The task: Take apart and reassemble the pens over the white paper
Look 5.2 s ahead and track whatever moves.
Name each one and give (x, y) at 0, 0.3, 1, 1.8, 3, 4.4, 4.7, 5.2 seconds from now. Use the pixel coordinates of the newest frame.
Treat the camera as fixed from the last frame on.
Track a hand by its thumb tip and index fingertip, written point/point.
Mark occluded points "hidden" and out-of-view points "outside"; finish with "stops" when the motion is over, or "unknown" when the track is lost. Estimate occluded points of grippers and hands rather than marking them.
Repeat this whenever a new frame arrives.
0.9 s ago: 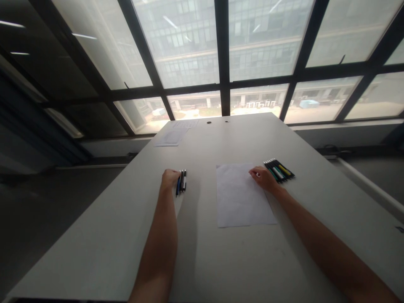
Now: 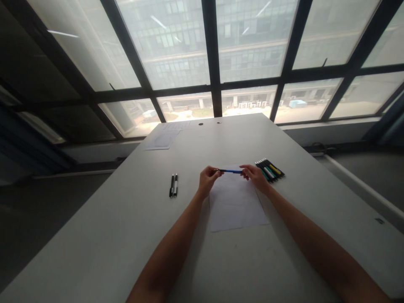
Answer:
left hand: (220, 171)/(218, 170) (221, 172)/(218, 170) (221, 172)/(220, 171) (222, 172)/(222, 175) (220, 170)/(223, 177) (224, 171)/(225, 175) (222, 170)/(223, 168) (221, 170)/(221, 168)
right hand: (245, 169)/(240, 168) (244, 170)/(242, 171) (244, 170)/(242, 172) (245, 168)/(245, 175) (244, 168)/(244, 176) (249, 165)/(246, 175) (247, 167)/(246, 175) (246, 170)/(246, 169)

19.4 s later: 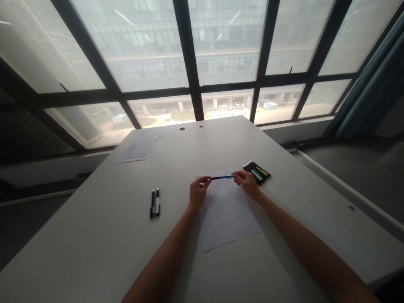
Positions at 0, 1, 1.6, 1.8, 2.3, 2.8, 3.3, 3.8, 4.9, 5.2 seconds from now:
left hand: (211, 180)/(211, 178) (212, 181)/(212, 188) (211, 181)/(210, 190) (211, 180)/(209, 190) (213, 180)/(211, 175) (211, 179)/(212, 183) stops

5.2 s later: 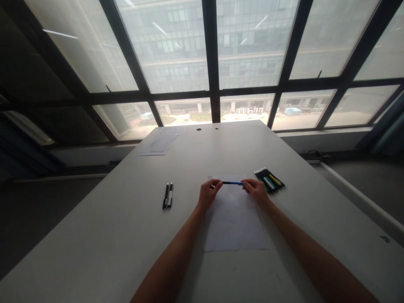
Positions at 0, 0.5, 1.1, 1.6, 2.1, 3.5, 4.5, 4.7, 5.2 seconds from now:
left hand: (222, 183)/(222, 183) (221, 183)/(221, 185) (220, 183)/(218, 191) (220, 182)/(218, 177) (220, 183)/(220, 182) stops

